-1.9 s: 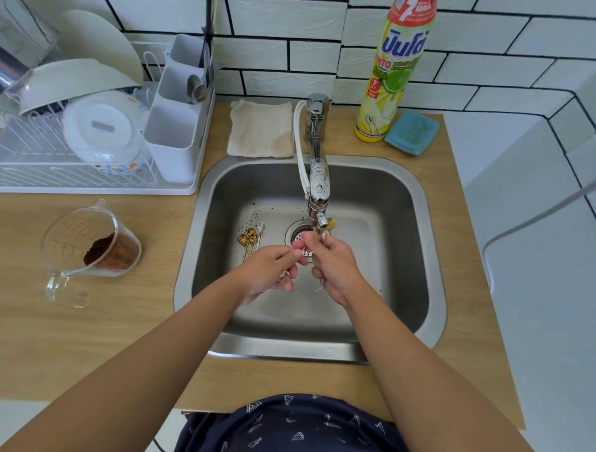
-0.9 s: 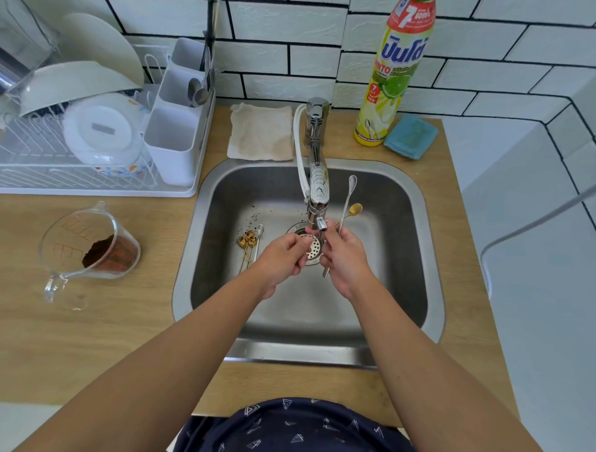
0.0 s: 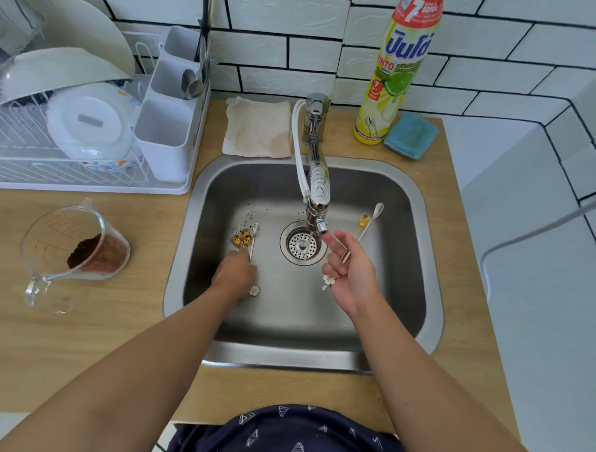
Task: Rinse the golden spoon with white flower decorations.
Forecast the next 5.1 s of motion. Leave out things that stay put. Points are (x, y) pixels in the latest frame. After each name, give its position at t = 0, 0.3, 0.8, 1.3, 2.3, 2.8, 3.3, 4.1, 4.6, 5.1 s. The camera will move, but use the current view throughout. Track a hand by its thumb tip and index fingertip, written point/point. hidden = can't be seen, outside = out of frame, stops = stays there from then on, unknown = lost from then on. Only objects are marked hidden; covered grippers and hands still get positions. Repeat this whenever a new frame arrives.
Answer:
long silver spoon: (355, 243) (361, 247) (344, 249) (327, 240) (329, 240) (322, 242) stops
golden spoon with white flower: (346, 250) (353, 255) (338, 259) (324, 244) stops
golden spoon with white flower: (236, 260) (236, 257) (289, 279) (291, 271) (292, 264) (292, 259) (291, 265) (295, 269) (291, 268) (286, 273)
left hand: (253, 263)/(246, 261) (244, 262)/(236, 252) (293, 273)/(293, 276) (300, 259)/(299, 268) (289, 257)/(298, 265) (292, 256)/(291, 267) (289, 260)/(287, 271) (294, 263)/(300, 273) (291, 263)/(295, 271) (291, 258)/(296, 268)
right hand: (341, 237)/(334, 238) (350, 234)/(339, 239) (320, 243)/(320, 243) (305, 233)/(305, 240) (299, 238)/(300, 239) (300, 238)/(295, 239) (294, 242)/(305, 250) (304, 239)/(300, 248) (307, 234)/(300, 241) (294, 243)/(299, 245)

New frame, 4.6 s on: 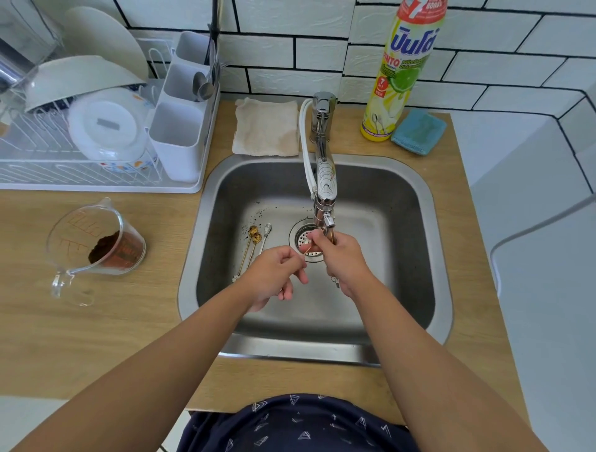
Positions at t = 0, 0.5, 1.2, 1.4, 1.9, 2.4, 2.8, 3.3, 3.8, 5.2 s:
long silver spoon: (332, 238) (332, 240) (336, 233) (335, 233) (334, 236) (377, 233) (389, 237) (383, 236) (379, 239) (368, 231)
golden spoon with white flower: (332, 241) (331, 243) (334, 239) (332, 240) (332, 240) (370, 241) (382, 245) (377, 244) (372, 247) (363, 240)
golden spoon with white flower: (299, 263) (295, 267) (294, 267) (291, 265) (300, 262) (331, 241) (346, 236) (342, 235) (341, 236) (343, 230)
left hand: (300, 258)/(304, 266) (299, 254)/(304, 263) (298, 253)/(306, 266) (297, 253)/(304, 264) (306, 258)/(308, 260) (314, 247)/(319, 247) (321, 234)/(329, 235) (321, 230)/(326, 239) (331, 238)/(330, 244) (317, 239)/(321, 238)
right hand: (315, 230)/(308, 237) (303, 239)/(307, 241) (315, 230)/(309, 234) (312, 233)/(307, 232) (317, 227)/(308, 237) (352, 221)/(344, 230) (362, 225)/(360, 232) (359, 224)/(355, 230) (355, 230)/(355, 234) (346, 226)/(339, 232)

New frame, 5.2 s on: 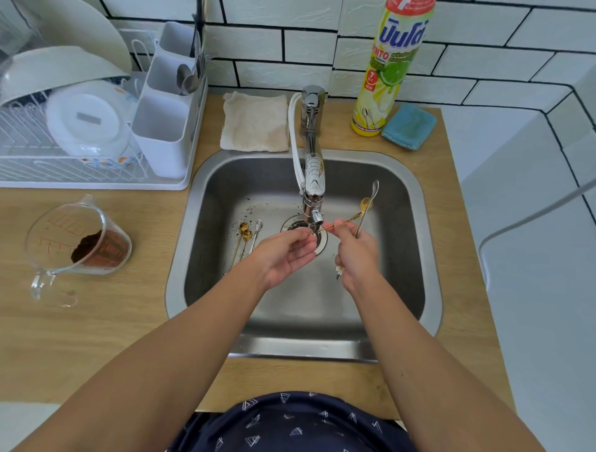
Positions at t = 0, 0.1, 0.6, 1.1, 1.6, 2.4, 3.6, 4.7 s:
long silver spoon: (359, 227) (360, 227) (365, 225) (349, 227) (322, 245) (330, 233) (320, 244) (323, 233)
golden spoon with white flower: (354, 236) (355, 235) (359, 232) (343, 237) (319, 252) (328, 241) (319, 250) (320, 239)
golden spoon with white flower: (333, 226) (334, 225) (332, 224) (312, 236) (299, 250) (300, 251) (296, 253) (291, 255)
left hand: (307, 235)/(311, 235) (308, 234)/(313, 234) (311, 236)/(315, 235) (300, 251)/(305, 258) (294, 257)/(297, 269) (292, 260)/(294, 268) (289, 256)/(294, 274) (288, 254)/(285, 270)
right hand: (336, 223)/(330, 228) (339, 222)/(332, 227) (342, 217)/(334, 222) (321, 222)/(315, 228) (293, 245)/(292, 248) (304, 234)/(300, 238) (289, 249)/(291, 252) (294, 236)/(293, 239)

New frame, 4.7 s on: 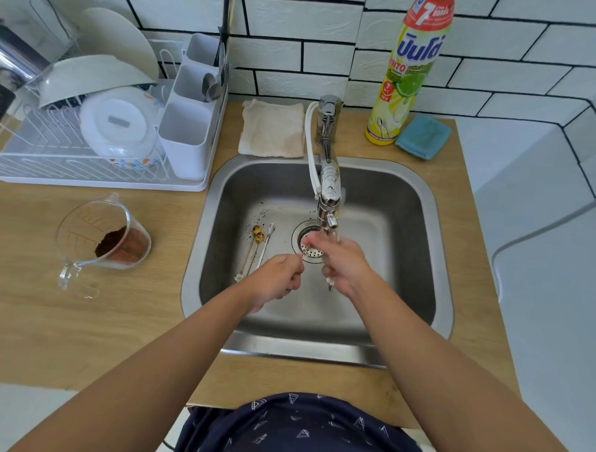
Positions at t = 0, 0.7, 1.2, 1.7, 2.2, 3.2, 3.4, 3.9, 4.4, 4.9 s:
long silver spoon: (335, 238) (333, 240) (337, 237) (339, 238) (330, 239) (338, 236) (341, 233) (371, 228) (369, 228) (364, 231)
golden spoon with white flower: (332, 243) (331, 245) (334, 244) (335, 246) (329, 244) (334, 245) (338, 242) (365, 237) (362, 236) (358, 239)
golden spoon with white flower: (304, 258) (301, 264) (301, 263) (299, 270) (302, 259) (303, 262) (314, 246) (347, 228) (342, 230) (341, 233)
left hand: (301, 257)/(297, 272) (297, 264)/(299, 280) (298, 265)/(302, 280) (300, 269)/(301, 288) (300, 264)/(297, 279) (301, 261)/(305, 277) (309, 247)/(318, 259) (323, 233)/(335, 234) (325, 236)/(330, 250) (318, 234)/(320, 251)
right hand: (307, 240)/(306, 242) (320, 233)/(310, 237) (318, 233)/(308, 236) (319, 231)/(312, 237) (312, 229)/(305, 233) (323, 227)/(310, 239) (324, 227)/(313, 237) (354, 218)/(344, 223) (346, 217)/(339, 227) (341, 220)/(334, 227)

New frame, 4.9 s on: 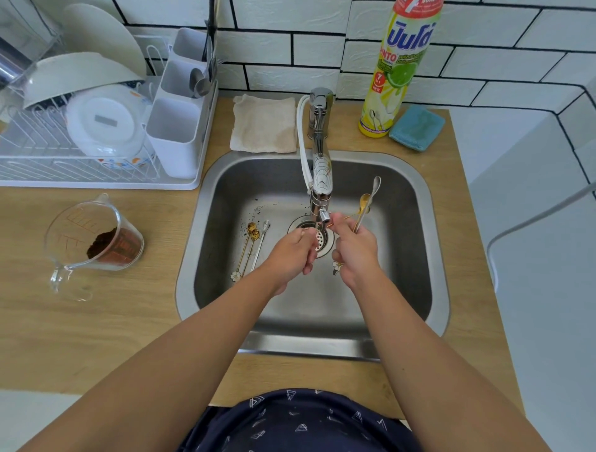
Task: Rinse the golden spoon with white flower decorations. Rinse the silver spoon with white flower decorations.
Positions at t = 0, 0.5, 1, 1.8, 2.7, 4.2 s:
long silver spoon: (358, 225) (359, 224) (348, 223) (354, 237) (333, 233) (334, 236)
golden spoon with white flower: (352, 233) (352, 232) (343, 232) (349, 243) (331, 241) (332, 245)
golden spoon with white flower: (335, 227) (335, 226) (332, 228) (344, 238) (329, 241) (329, 245)
slender silver spoon: (258, 250) (258, 250) (258, 250) (258, 248) (288, 270) (284, 259)
left hand: (312, 230)/(315, 246) (321, 227)/(320, 250) (319, 234)/(318, 255) (260, 256)/(254, 246) (298, 251)/(292, 265) (295, 251)/(286, 253)
right hand: (335, 215)/(328, 222) (331, 214)/(326, 222) (330, 212)/(320, 220) (347, 217)/(330, 220) (304, 228)/(308, 228) (309, 225)/(303, 235)

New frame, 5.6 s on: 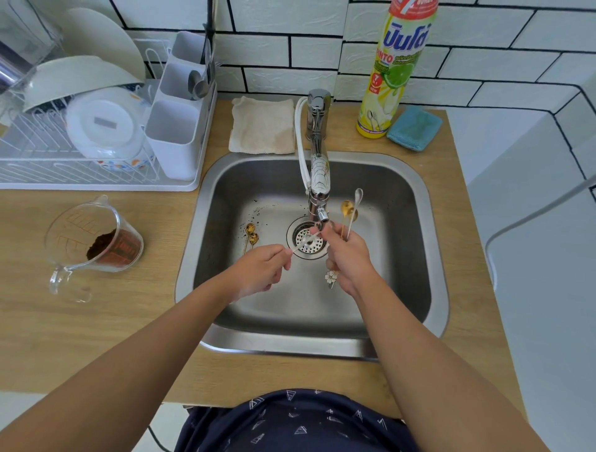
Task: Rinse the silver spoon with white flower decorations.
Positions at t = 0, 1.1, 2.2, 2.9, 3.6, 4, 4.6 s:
long silver spoon: (347, 235) (329, 237) (319, 239) (324, 236) (373, 229) (372, 224) (368, 221)
golden spoon with white flower: (341, 242) (325, 247) (317, 246) (322, 244) (366, 234) (366, 231) (361, 228)
golden spoon with white flower: (339, 241) (323, 247) (315, 246) (320, 244) (364, 234) (364, 230) (359, 227)
slender silver spoon: (290, 253) (295, 247) (292, 249) (283, 257) (339, 226) stops
left hand: (290, 249)/(288, 270) (298, 242)/(289, 270) (293, 245)/(290, 265) (290, 247)/(293, 270) (312, 231)/(315, 243) (318, 230)/(316, 246) (316, 225)/(314, 242)
right hand: (322, 226)/(317, 232) (300, 233)/(296, 242) (294, 236)/(295, 233) (297, 232)/(298, 233) (352, 215)/(346, 224) (350, 213)/(340, 221) (350, 212)/(342, 215)

